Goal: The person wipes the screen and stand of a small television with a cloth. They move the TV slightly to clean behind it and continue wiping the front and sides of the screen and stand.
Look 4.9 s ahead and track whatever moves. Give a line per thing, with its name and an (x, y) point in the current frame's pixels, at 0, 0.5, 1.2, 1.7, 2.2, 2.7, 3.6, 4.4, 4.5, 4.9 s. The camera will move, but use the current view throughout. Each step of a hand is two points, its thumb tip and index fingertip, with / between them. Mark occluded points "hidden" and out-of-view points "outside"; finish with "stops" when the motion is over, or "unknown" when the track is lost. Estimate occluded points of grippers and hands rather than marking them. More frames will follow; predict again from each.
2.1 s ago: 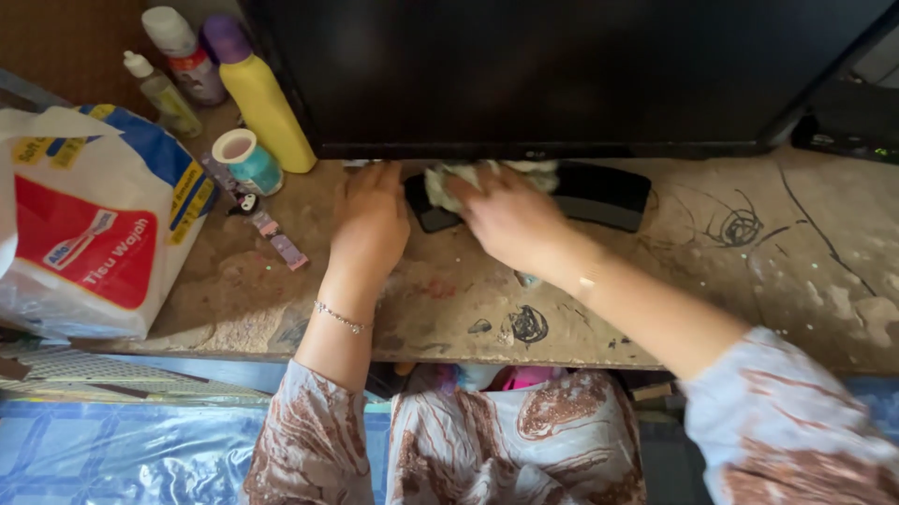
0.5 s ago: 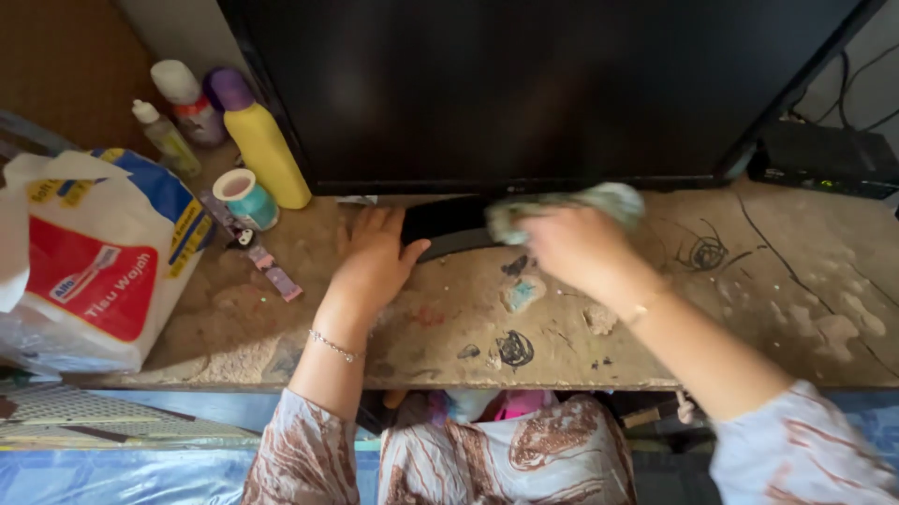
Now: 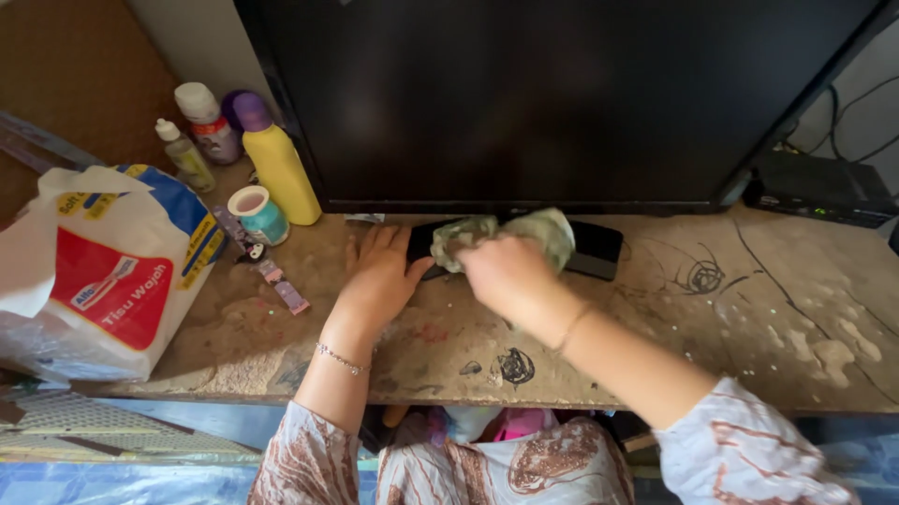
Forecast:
pale green cloth: (506, 238) (533, 246) outside outside (362, 135) (370, 168) outside (440, 94) (505, 13) (410, 198)
left hand: (428, 259)/(404, 226) (429, 259)/(406, 225) (273, 124)/(281, 110) (221, 136)/(286, 110) (216, 135)/(297, 108) (239, 119)/(296, 104) (282, 129)/(296, 112) (277, 130)/(292, 111) (278, 128)/(292, 109) (287, 128)/(304, 111)
right hand: (488, 264)/(478, 264) (505, 278)/(485, 261) outside (267, 30)/outside (338, 196)/(306, 161) (347, 205)/(311, 182) outside (407, 139)/(386, 112) (469, 34)/outside (407, 236)/(370, 223)

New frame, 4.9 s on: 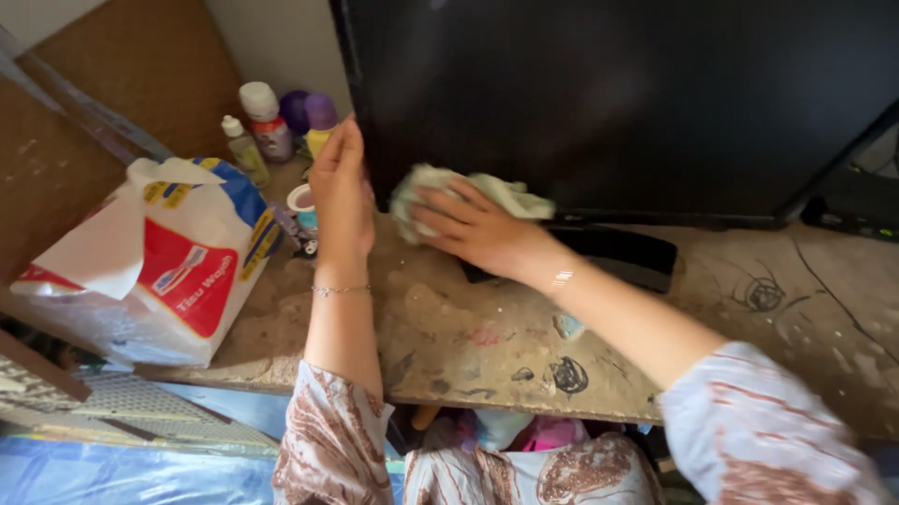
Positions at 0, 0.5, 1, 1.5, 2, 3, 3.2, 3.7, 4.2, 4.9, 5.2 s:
pale green cloth: (464, 201) (646, 215) (558, 210) (508, 191) outside (580, 12) (446, 39) (378, 48) (480, 201) (753, 93) (593, 166)
left hand: (348, 126)/(362, 110) (339, 128)/(354, 107) (348, 133)/(361, 112) (332, 127)/(354, 111) (304, 130)/(357, 111) (345, 126)/(370, 123) (339, 130)/(354, 114) (298, 141)/(339, 115) (304, 133)/(354, 113) (340, 125)/(357, 110) (342, 127)/(363, 120)
right hand: (458, 238)/(423, 223) (622, 248)/(594, 236) (541, 244)/(511, 233) (495, 227)/(461, 222) outside (537, 38)/outside (423, 84)/(382, 37) (348, 105)/(308, 79) (465, 238)/(429, 227) (711, 118)/(719, 78) (583, 186)/(568, 165)

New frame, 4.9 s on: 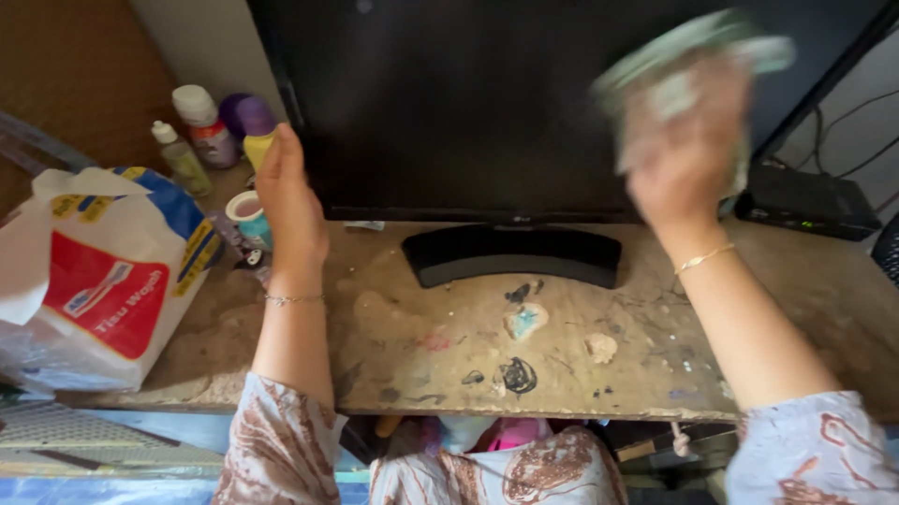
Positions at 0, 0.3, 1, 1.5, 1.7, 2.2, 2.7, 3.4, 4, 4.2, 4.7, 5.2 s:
pale green cloth: (685, 91) (541, 166) (496, 29) (771, 50) (701, 70) (799, 0) outside (605, 109) (716, 191) (586, 209) (562, 234) (519, 242)
left hand: (282, 129)/(303, 114) (286, 131)/(310, 124) (294, 133)/(323, 125) (277, 127)/(295, 111) (280, 125)/(308, 122) (280, 132)/(307, 124) (275, 130)/(299, 122) (295, 129)/(322, 123) (275, 124)/(302, 149) (286, 129)/(318, 134) (273, 123)/(297, 109) (448, 272)/(446, 246)
right hand: (649, 116)/(653, 77) (533, 185)/(516, 165) (431, 37)/outside outside (645, 81)/(664, 26) outside outside (553, 143)/(552, 106) (687, 215)/(651, 205) (548, 240)/(543, 229) (536, 257)/(526, 246) (485, 269)/(451, 245)

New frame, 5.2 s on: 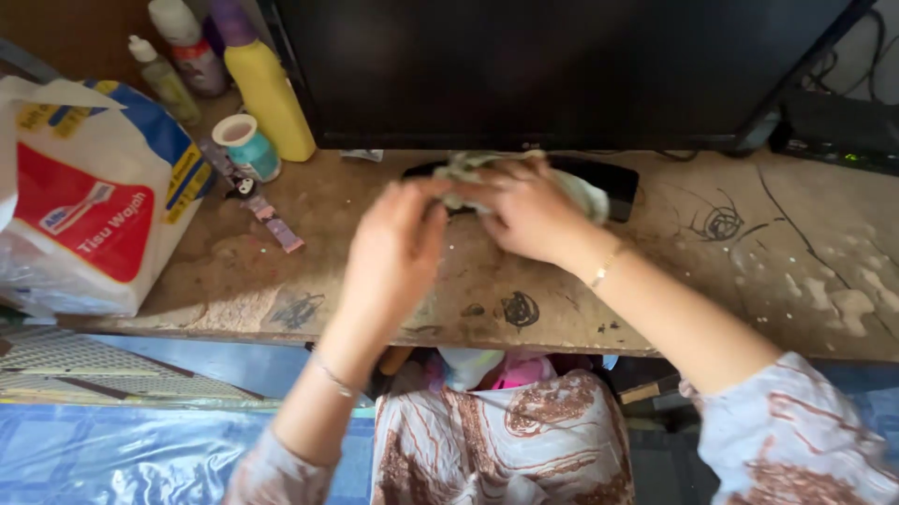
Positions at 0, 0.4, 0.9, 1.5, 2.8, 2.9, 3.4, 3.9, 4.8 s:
pale green cloth: (520, 182) (601, 170) (451, 180) (508, 207) (557, 172) (585, 173) (434, 167) outside outside
left hand: (441, 211)/(439, 183) (455, 246)/(429, 202) (448, 245)/(422, 204) (448, 247)/(424, 205) (444, 247)/(420, 206) (444, 245)/(420, 204) (443, 241)/(416, 199) (219, 30)/outside (203, 78)/(251, 46)
right hand: (483, 213)/(446, 185) (584, 200)/(563, 166) (464, 207)/(441, 188) (499, 199)/(489, 192) (577, 193)/(547, 191) (598, 189)/(569, 188) (459, 196)/(432, 182) outside (218, 45)/(185, 23)

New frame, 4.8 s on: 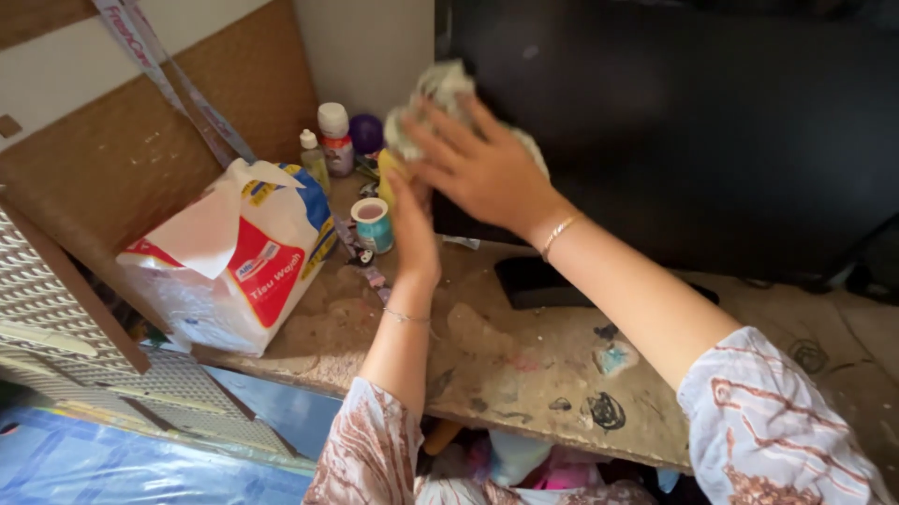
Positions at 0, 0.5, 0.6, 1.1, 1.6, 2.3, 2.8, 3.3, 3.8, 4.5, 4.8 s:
pale green cloth: (452, 126) (472, 143) (481, 210) (550, 230) outside outside (716, 63) (895, 245) outside (631, 296) (896, 339)
left hand: (389, 176)/(422, 155) (381, 176)/(437, 163) (384, 179)/(439, 168) (407, 176)/(431, 167) (463, 186)/(433, 158) (457, 186)/(429, 160) (457, 187)/(429, 162) (456, 186)/(424, 161) (456, 186)/(427, 161) (450, 184)/(423, 158) (448, 184)/(424, 156)
right hand: (427, 162)/(411, 147) (462, 187)/(437, 161) (482, 232)/(458, 208) (562, 247)/(543, 223) (846, 134)/outside outside (694, 39)/outside outside outside (649, 324)/(613, 300) outside/(871, 332)

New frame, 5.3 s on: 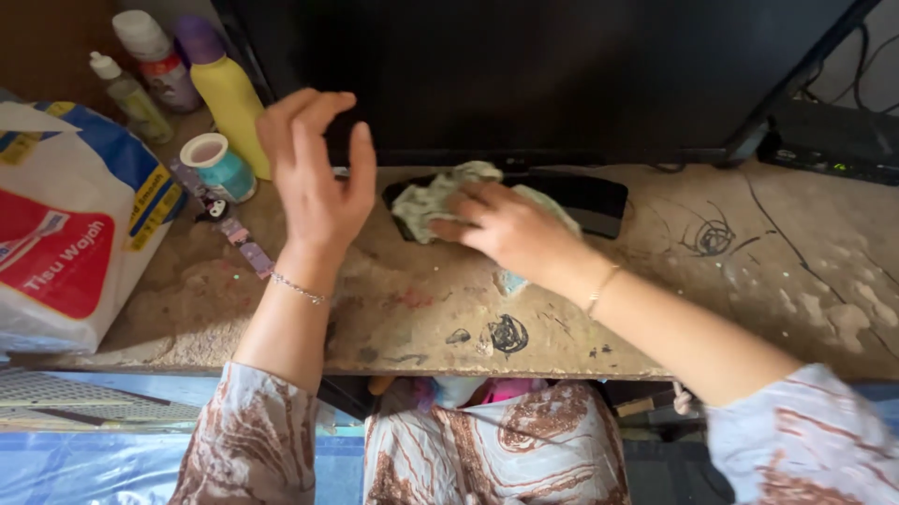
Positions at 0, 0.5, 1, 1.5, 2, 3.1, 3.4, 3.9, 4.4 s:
pale green cloth: (471, 208) (644, 180) (552, 303) (612, 193) (420, 179) (551, 190) (407, 195) (556, 187) (482, 212)
left hand: (356, 124)/(340, 98) (490, 199)/(484, 169) (613, 383)/(489, 293) (561, 220)/(597, 159) (432, 196)/(441, 178) (593, 217)/(594, 188) (437, 211)/(435, 193) (582, 216)/(588, 202) (521, 232)/(505, 206)
right hand: (467, 230)/(427, 219) (650, 178)/(665, 124) (573, 345)/(595, 277) (621, 219)/(616, 204) (593, 206)/(604, 192) (621, 195)/(612, 189) (629, 199)/(616, 199) (629, 201)/(616, 196) (611, 212)/(600, 204)

